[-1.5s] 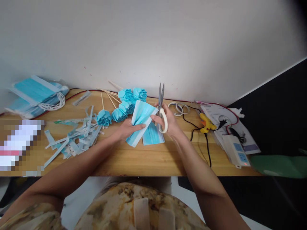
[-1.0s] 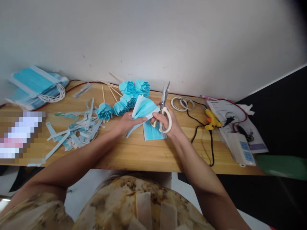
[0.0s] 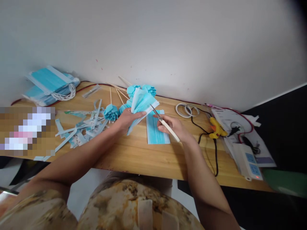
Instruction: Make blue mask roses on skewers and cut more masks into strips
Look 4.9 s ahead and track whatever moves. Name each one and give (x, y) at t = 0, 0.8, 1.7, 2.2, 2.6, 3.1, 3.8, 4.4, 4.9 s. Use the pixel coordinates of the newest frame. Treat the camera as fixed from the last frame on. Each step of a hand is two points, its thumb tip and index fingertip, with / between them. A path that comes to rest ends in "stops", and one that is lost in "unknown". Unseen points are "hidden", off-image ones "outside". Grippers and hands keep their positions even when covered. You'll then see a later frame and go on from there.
white-handled scissors: (162, 121) (162, 122) (163, 122) (179, 115) (183, 121) stops
blue face mask: (142, 105) (145, 109) (145, 110) (141, 107) (147, 115) (150, 117) (151, 118) (146, 131) (146, 134)
left hand: (149, 113)/(140, 114) (150, 116)/(145, 116) (151, 116)/(141, 119) (150, 112)/(141, 117) (154, 120)/(149, 118) (154, 126)/(150, 122) (155, 123)/(151, 121) (148, 115)/(148, 115) (149, 114)/(146, 117)
right hand: (154, 129)/(151, 119) (156, 129)/(151, 120) (157, 131)/(150, 118) (176, 121)/(177, 110) (156, 118)/(155, 120) (157, 116)/(161, 122) (156, 118)/(160, 122) (152, 122)/(154, 125) (150, 124)/(152, 126)

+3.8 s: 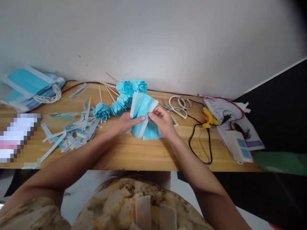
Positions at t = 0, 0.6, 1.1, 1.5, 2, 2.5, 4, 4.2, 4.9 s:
blue face mask: (142, 113) (139, 127) (139, 130) (139, 131) (140, 131) (140, 128) (147, 117) (151, 115) (147, 112)
thin white nose wire strip: hidden hidden hidden (137, 106) (134, 105) (122, 96) (81, 86) (82, 85) hidden
left hand: (147, 118)/(144, 117) (139, 110)/(139, 110) (140, 110)/(137, 113) (136, 104)/(133, 108) (136, 104)/(132, 108) (126, 94)/(122, 100) (83, 92)/(78, 86) (82, 92)/(79, 85) (149, 113)/(148, 110)
right hand: (148, 113)/(153, 117) (144, 118)/(147, 120) (143, 119)/(145, 122) (142, 121)/(144, 122) (142, 120)/(144, 122) (144, 118)/(145, 119) (153, 109)/(154, 111) (157, 106)/(158, 109) (159, 106)/(159, 106)

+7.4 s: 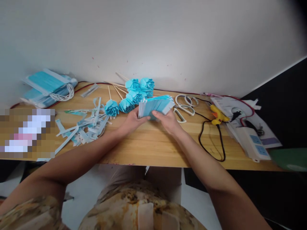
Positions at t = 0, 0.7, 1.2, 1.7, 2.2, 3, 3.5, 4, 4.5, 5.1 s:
white-handled scissors: (180, 109) (180, 109) (180, 109) (180, 109) (177, 109) (186, 94) (181, 101) (187, 100) (181, 100) (181, 100)
blue face mask: (155, 108) (152, 106) (148, 105) (133, 130) (128, 130) (127, 129) (150, 108) stops
stack of trimmed blue masks: (155, 106) (151, 105) (154, 106) (136, 134) (129, 135) stops
left hand: (153, 117)/(150, 109) (149, 112)/(147, 107) (149, 111)/(146, 107) (135, 132)/(135, 118) (123, 120)/(124, 118) (123, 118)/(124, 120) (142, 104)/(140, 104) (148, 84)/(156, 90) (155, 108)/(156, 106) (157, 113)/(153, 102)
right hand: (152, 111)/(150, 105) (153, 109)/(153, 102) (155, 108)/(155, 101) (151, 120)/(150, 119) (175, 111)/(178, 106) (186, 92)/(176, 90) (173, 105)/(170, 95) (173, 100)/(173, 95) (166, 103)/(169, 96) (171, 98)/(171, 94)

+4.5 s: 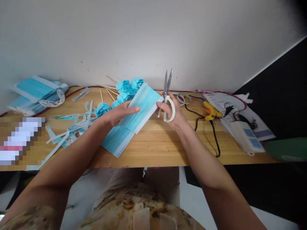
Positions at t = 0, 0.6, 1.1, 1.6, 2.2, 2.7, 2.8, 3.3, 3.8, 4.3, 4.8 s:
white-handled scissors: (167, 98) (167, 98) (166, 99) (165, 98) (159, 106) (157, 106) stops
blue face mask: (141, 108) (140, 107) (140, 108) (134, 99) (134, 101) (134, 103) (134, 103) (133, 103) (131, 100) (132, 102) (132, 103)
left hand: (143, 108)/(146, 106) (147, 113)/(145, 102) (147, 112)/(144, 103) (140, 102)/(136, 98) (139, 104)/(136, 101) (139, 105)/(136, 103) (139, 106)/(135, 103) (137, 99)/(133, 105) (134, 98)/(130, 102) (134, 98)/(127, 104) (134, 99)/(129, 105)
right hand: (155, 102)/(159, 95) (159, 97)/(161, 93) (155, 101)/(159, 94) (161, 98)/(158, 94) (155, 113)/(150, 106) (154, 115)/(150, 108) stops

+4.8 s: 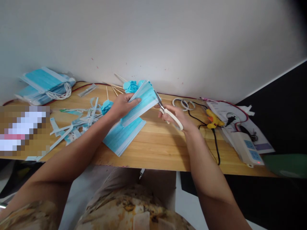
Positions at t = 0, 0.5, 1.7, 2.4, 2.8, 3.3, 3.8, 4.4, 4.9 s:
blue face mask: (139, 103) (139, 103) (137, 106) (139, 110) (140, 110) (137, 108) (138, 113) stops
left hand: (141, 99)/(135, 105) (142, 99)/(135, 105) (144, 104)/(139, 105) (146, 107)/(142, 107) (149, 108)/(145, 107) (146, 106)/(143, 105) (149, 111)/(145, 111) (150, 109)/(145, 108) (150, 108)/(145, 110)
right hand: (160, 116)/(153, 109) (159, 115)/(154, 109) (160, 117)/(154, 115) (159, 118)/(156, 119) (160, 117)/(157, 119) (157, 117)/(151, 112) (159, 119)/(156, 118) stops

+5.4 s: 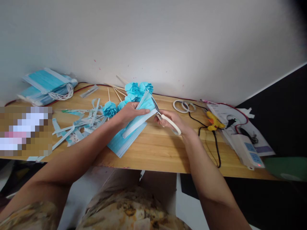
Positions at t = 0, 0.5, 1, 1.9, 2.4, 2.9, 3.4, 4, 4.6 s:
left hand: (152, 111)/(146, 112) (151, 106)/(147, 109) (149, 105)/(146, 108) (148, 104)/(145, 109) (150, 106)/(146, 108) (151, 106)/(147, 109) (152, 111)/(147, 111) stops

